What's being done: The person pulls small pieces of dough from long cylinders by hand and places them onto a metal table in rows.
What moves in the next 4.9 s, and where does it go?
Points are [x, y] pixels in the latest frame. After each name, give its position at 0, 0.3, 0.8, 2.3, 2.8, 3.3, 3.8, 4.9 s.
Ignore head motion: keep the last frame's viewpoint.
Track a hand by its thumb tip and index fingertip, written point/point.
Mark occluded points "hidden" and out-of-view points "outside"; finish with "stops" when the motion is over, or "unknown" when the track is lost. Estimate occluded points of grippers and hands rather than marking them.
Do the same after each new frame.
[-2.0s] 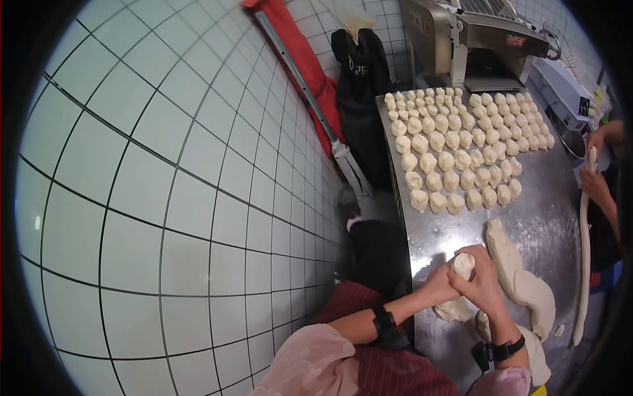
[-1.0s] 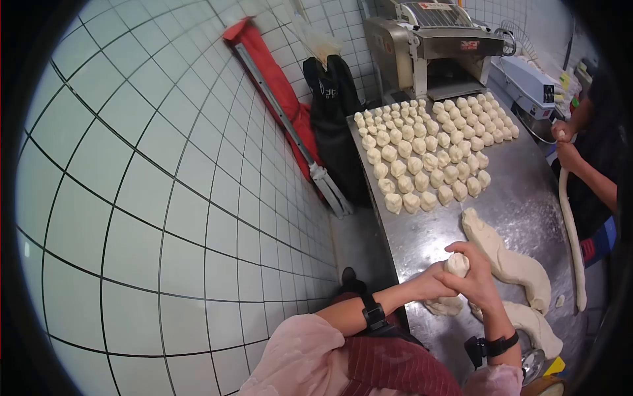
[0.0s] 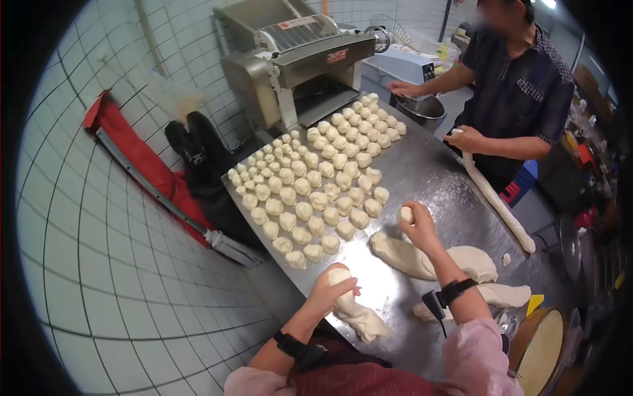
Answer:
short dough log: [354, 312] [346, 295] [346, 292] [332, 314] [345, 317] [347, 322] [337, 316] [372, 306]
small dough piece: [407, 215] [391, 179] [391, 184] stops
small dough piece: hidden hidden hidden hidden hidden [343, 289] [328, 270] [330, 269]
left hand: [355, 281]/[352, 276] [340, 265]/[338, 263] [342, 255]/[342, 246] [330, 295]/[330, 286] [359, 293]/[357, 279] [359, 309]/[359, 290] [343, 301]/[341, 294] [355, 317]/[362, 300]
right hand: [402, 222]/[405, 206] [394, 187]/[391, 174] [347, 275]/[340, 245] [327, 273]/[325, 249] [337, 313]/[335, 268] [333, 298]/[332, 280] [328, 281]/[322, 263] [377, 311]/[382, 294]

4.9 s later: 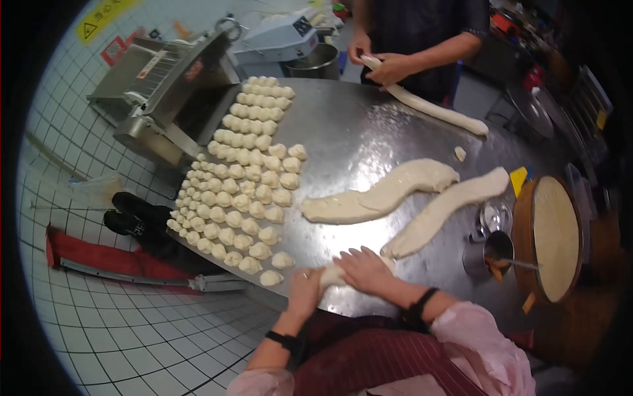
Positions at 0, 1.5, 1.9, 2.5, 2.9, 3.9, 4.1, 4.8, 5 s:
short dough log: [336, 274] [336, 292] [328, 295] [348, 300] [340, 274] [322, 287] [326, 294] [310, 282] [314, 286]
small dough piece: hidden hidden hidden hidden hidden [304, 249] [299, 217] [287, 240] [287, 240]
left hand: [328, 292]/[324, 274] [323, 311]/[322, 290] [290, 302]/[294, 291] [310, 312]/[323, 295] [322, 296]/[316, 273] [338, 277]/[335, 263] [343, 293]/[340, 282] [310, 265]/[297, 243] [316, 270]/[300, 244]
right hand: [343, 277]/[337, 259] [356, 291]/[347, 270] [373, 304]/[363, 284] [381, 302]/[367, 284] [357, 267]/[347, 243] [296, 261]/[291, 242] [293, 226]/[291, 209] [304, 286]/[289, 258] [307, 280]/[299, 261]

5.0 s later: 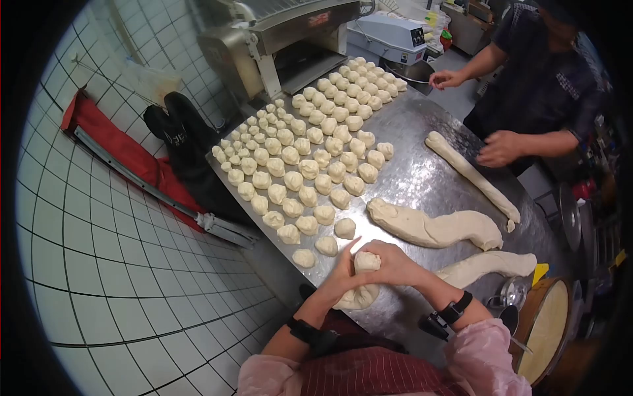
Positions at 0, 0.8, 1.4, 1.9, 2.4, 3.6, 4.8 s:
short dough log: [361, 287] [356, 285] [353, 281] [370, 253] [375, 254] [371, 254] [384, 239]
small dough piece: [367, 261] [355, 210] stops
small dough piece: hidden hidden hidden hidden [378, 233] [373, 201] [373, 201]
small dough piece: hidden hidden hidden hidden hidden [378, 239] [384, 186]
left hand: [374, 273]/[364, 239] [372, 280]/[368, 273] [363, 271]/[360, 267] [379, 244]/[371, 222] [387, 270]/[391, 255] [389, 261]/[388, 236] [392, 254]/[384, 220]
right hand: [359, 279]/[357, 256] [361, 221]/[360, 196] [428, 282]/[428, 265] [366, 267]/[366, 239] [372, 241]/[375, 221] [371, 251]/[370, 232] [379, 245]/[377, 228]

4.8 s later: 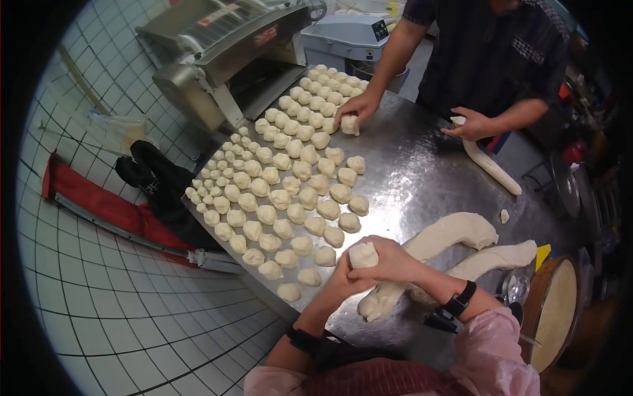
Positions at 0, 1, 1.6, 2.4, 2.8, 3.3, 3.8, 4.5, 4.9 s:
short dough log: [362, 267] [341, 266] [365, 274] [325, 282] [337, 317] [319, 333] [267, 299] [333, 295] hidden
thick long dough log: [427, 244] [427, 244] [427, 244] [427, 244] [427, 244] [427, 244] [427, 244] [421, 256] [441, 241]
small dough piece: [363, 255] [367, 189] stops
small dough piece: hidden hidden [365, 251] [379, 176] stops
small dough piece: hidden hidden hidden hidden [339, 310] [319, 325] [308, 306] [312, 306] [314, 306]
left hand: [373, 281]/[361, 245] [341, 257]/[343, 245] [378, 282]/[380, 264] [319, 267]/[334, 262] [330, 320]/[336, 298] [328, 337]/[330, 327] [272, 305]/[281, 290] [341, 295]/[349, 284] [390, 317]/[390, 288]
right hand: [356, 276]/[353, 256] [370, 221]/[370, 199] [356, 264]/[359, 242] [369, 222]/[369, 197] [329, 329]/[328, 305] [309, 334]/[312, 314] [311, 316]/[304, 298] [426, 265]/[432, 241] [479, 240]/[486, 214]

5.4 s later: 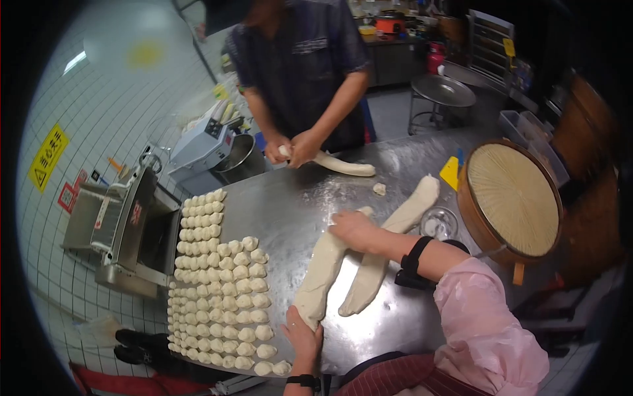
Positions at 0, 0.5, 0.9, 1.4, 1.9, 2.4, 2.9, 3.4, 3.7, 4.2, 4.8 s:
thick long dough log: [325, 263] [353, 299] [370, 322] [404, 333] [401, 333] [407, 329] [407, 329] [407, 329] [404, 332] [398, 337] [392, 322]
steel mug with utensils: [454, 249] [454, 249] [454, 249] [454, 249] [454, 249] [447, 265] [460, 244] stops
left hand: [321, 326]/[294, 308] [279, 334]/[271, 319] [280, 334]/[284, 323] [322, 361]/[327, 344] [334, 357]/[329, 350] [360, 323]/[353, 304] [349, 285]/[354, 278] [352, 299]/[354, 278] [339, 289]/[349, 278] [332, 308]/[332, 292] [347, 338]/[338, 327]
right hand: [341, 237]/[337, 234] [436, 327]/[430, 317] [449, 337]/[449, 324] [495, 311]/[490, 295] [452, 322]/[454, 314] [451, 294]/[457, 292] [455, 271]/[459, 274] [503, 265]/[504, 263] [482, 285]/[482, 282] [438, 330]/[444, 308] [420, 307]/[423, 292]

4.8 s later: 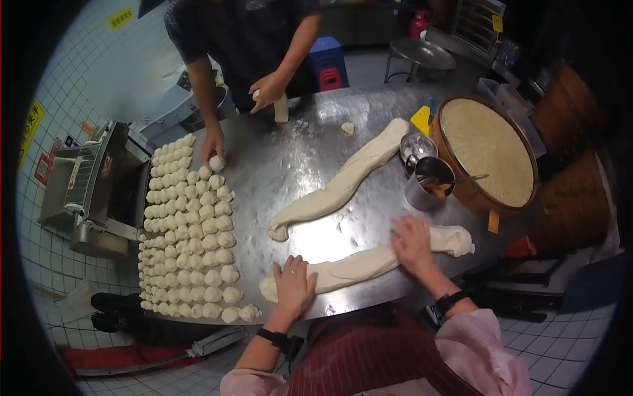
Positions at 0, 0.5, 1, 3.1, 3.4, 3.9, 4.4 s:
thick long dough log: [361, 266] [375, 243] [386, 238] [393, 240] [385, 244] [398, 235] [412, 241]
left hand: [314, 276]/[303, 264] [309, 273]/[298, 264] [325, 251]/[320, 238] [308, 278]/[307, 266] [329, 271]/[321, 251] [401, 257]/[400, 227] [418, 261]/[416, 238]
right hand: [389, 243]/[392, 227] [369, 237]/[380, 237] [365, 230]/[367, 219] [334, 255]/[333, 241] [391, 225]/[394, 213] [452, 256]/[460, 236] [501, 235]/[507, 215]

